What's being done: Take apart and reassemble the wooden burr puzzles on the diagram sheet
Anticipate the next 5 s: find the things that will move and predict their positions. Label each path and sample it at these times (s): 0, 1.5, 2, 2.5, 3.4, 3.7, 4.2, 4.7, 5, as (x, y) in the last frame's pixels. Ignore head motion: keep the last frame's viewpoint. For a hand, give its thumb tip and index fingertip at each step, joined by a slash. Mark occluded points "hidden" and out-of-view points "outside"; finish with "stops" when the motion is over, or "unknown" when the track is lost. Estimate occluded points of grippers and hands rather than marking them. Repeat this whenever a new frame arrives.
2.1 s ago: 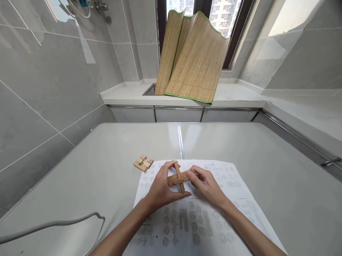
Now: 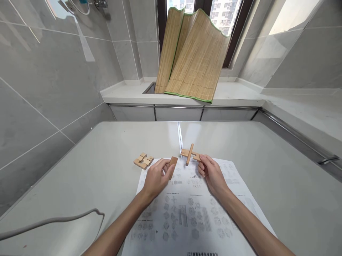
flat reddish wooden piece with side notch: (172, 167) (154, 160) stops
flat reddish wooden piece with closed slot: (190, 154) (169, 168) (175, 177) (171, 175) hidden hidden (157, 165) stops
flat reddish wooden piece with T-shaped notch: (191, 155) (196, 156) (192, 172) (185, 180) hidden hidden (162, 169) stops
left hand: (174, 165)/(175, 166) (178, 180)/(171, 156) (178, 190)/(185, 174) (170, 183)/(182, 167) (167, 174)/(176, 172) (171, 176)/(179, 175) (177, 190)/(179, 197) (176, 194)/(175, 200) (175, 194)/(174, 201)
right hand: (200, 154)/(204, 166) (203, 154)/(209, 166) (198, 160)/(200, 169) (187, 168)/(186, 169) (188, 168)/(185, 169) (191, 167)/(187, 170) (193, 168)/(190, 170) (210, 162)/(210, 166) (211, 162)/(211, 166)

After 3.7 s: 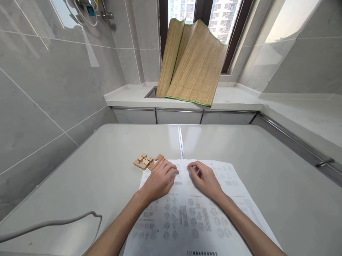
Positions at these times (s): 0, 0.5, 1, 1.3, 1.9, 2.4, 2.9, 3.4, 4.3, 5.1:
pale notched wooden bar: (139, 164) (139, 164) (139, 164) (139, 164) (139, 164) hidden hidden hidden (174, 191) (173, 184)
pale notched wooden bar: (143, 161) (143, 161) (143, 161) (143, 161) (143, 161) (145, 161) (143, 159) (139, 158) (179, 189) (177, 187)
pale notched wooden bar: (147, 157) (147, 157) (147, 157) (147, 157) (147, 157) (145, 156) (143, 155) (141, 155) (185, 190) (186, 189)
left hand: (172, 176)/(180, 176) (178, 190)/(180, 198) (177, 194)/(176, 200) (176, 195)/(175, 201) (159, 168)/(164, 175) (153, 158)/(146, 153) (151, 157)/(143, 151) (149, 156)/(139, 151) (189, 207)/(189, 180) (179, 201)/(176, 176)
right hand: (191, 168)/(188, 171) (194, 169)/(190, 171) (210, 163)/(210, 167) (211, 163)/(210, 167) (205, 167)/(204, 171) (206, 166)/(203, 169) (206, 165)/(203, 168) (206, 164)/(203, 167) (199, 169)/(197, 172) (188, 185)/(185, 182)

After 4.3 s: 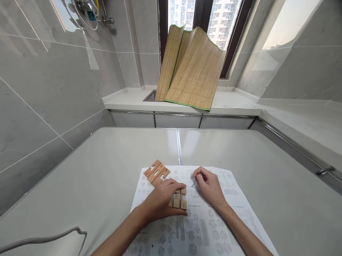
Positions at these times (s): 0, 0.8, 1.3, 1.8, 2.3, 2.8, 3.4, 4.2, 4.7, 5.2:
pale notched wooden bar: (171, 201) (171, 193) (176, 184) (179, 188) (181, 190) (181, 192) (183, 191) (167, 170) (174, 176) (180, 185)
pale notched wooden bar: (177, 199) (174, 199) (174, 199) (174, 199) (174, 199) (174, 199) (174, 199) (176, 197) (182, 184) (178, 180)
pale notched wooden bar: (183, 198) (184, 198) (188, 188) (183, 187) (178, 186) (180, 186) (181, 185) (167, 170) (173, 173) (179, 181)
left hand: (187, 218)/(187, 189) (177, 213)/(173, 185) (180, 199)/(176, 175) (186, 204)/(180, 178) (187, 206)/(182, 180) (187, 209)/(183, 182) (186, 206)/(183, 179) (170, 173)/(168, 165) (179, 186)/(173, 169) (184, 200)/(179, 175)
right hand: (198, 177)/(195, 180) (186, 194)/(183, 191) (186, 183)/(190, 186) (184, 184)/(187, 185) (183, 184)/(188, 186) (183, 182)/(183, 188) (185, 178)/(183, 184) (176, 214)/(175, 202) (186, 186)/(184, 185) (187, 181)/(189, 181)

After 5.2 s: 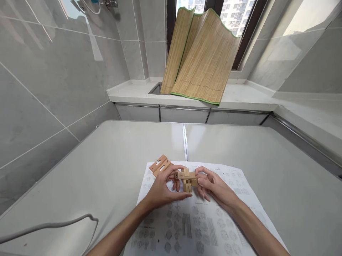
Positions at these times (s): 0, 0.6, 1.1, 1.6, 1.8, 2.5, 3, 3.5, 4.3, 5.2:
flat reddish wooden piece with side notch: (158, 163) (158, 163) (158, 163) (158, 163) (158, 163) (161, 161) (167, 166) (172, 171) (171, 168) (171, 168)
flat reddish wooden piece with closed slot: (162, 168) (162, 168) (162, 168) (162, 168) (163, 167) (165, 165) (172, 170) (178, 178) stops
flat reddish wooden piece with T-shaped notch: (169, 167) (169, 167) (169, 167) (169, 167) (169, 168) (169, 170) (175, 177) (183, 186) (185, 195) (191, 186)
pale notched wooden bar: (187, 181) (190, 183) (188, 182) (189, 181) (195, 171) (232, 163) stops
pale notched wooden bar: (187, 177) (188, 178) (184, 178) (186, 180) (191, 170) (227, 163) (230, 164) stops
pale notched wooden bar: (186, 178) (192, 181) (190, 179) (191, 181) (196, 171) (232, 164) stops
left hand: (192, 198)/(186, 171) (195, 202)/(190, 174) (194, 198)/(188, 171) (192, 194)/(188, 169) (185, 184)/(181, 163) (171, 171)/(164, 158) (177, 176)/(173, 162) (173, 172)/(168, 171) (173, 171)/(170, 173) (171, 169)/(171, 172)
right hand: (195, 178)/(196, 178) (194, 179)/(195, 178) (193, 177)/(191, 178) (194, 173)/(190, 180) (201, 165)/(197, 172) (234, 161)/(239, 171) (234, 160)/(241, 162) (194, 182)/(193, 174) (187, 198)/(191, 192) (190, 183)/(193, 189)

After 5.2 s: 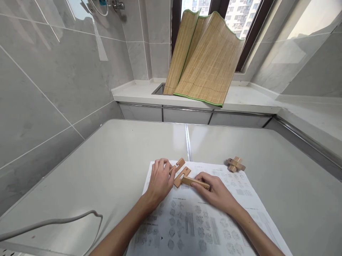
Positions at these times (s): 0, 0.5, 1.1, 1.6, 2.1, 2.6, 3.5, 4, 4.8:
flat reddish wooden piece with closed slot: (182, 176) (182, 176) (183, 173) (185, 169) (185, 167) (187, 167) (188, 171) stops
flat reddish wooden piece with T-shaped notch: (196, 183) (203, 171) (203, 171) (195, 177) (194, 176) (194, 177) (193, 179) (192, 178) (191, 176)
left hand: (174, 168)/(174, 171) (176, 169)/(173, 169) (182, 176)/(184, 174) (182, 178)/(188, 165) (182, 177)/(191, 160) (184, 178)/(192, 161) (186, 181)/(194, 164) stops
right hand: (193, 182)/(196, 188) (202, 169)/(204, 179) (202, 168)/(204, 180) (195, 177)/(195, 186) (194, 177)/(194, 185) (199, 171)/(197, 185) (195, 177)/(188, 183) stops

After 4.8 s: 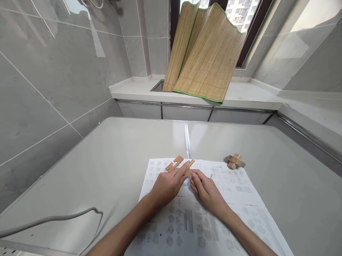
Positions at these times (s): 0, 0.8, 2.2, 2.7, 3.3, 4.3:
flat reddish wooden piece with side notch: (174, 164) (174, 164) (174, 164) (174, 164) (174, 164) (186, 178)
flat reddish wooden piece with closed slot: (188, 167) (191, 170) (188, 173) (194, 179) (176, 164) (176, 167)
flat reddish wooden piece with T-shaped notch: (189, 174) (190, 175) (190, 177) (198, 182) (183, 164) (178, 178)
left hand: (185, 176)/(193, 161) (187, 178)/(196, 164) (188, 179)/(192, 166) (188, 179)/(192, 173) (172, 157)/(179, 159) (174, 157)/(178, 167)
right hand: (192, 174)/(186, 180) (191, 174)/(191, 184) (193, 172)/(191, 185) (195, 173)/(199, 189) (198, 168)/(197, 182) (186, 185)/(184, 164)

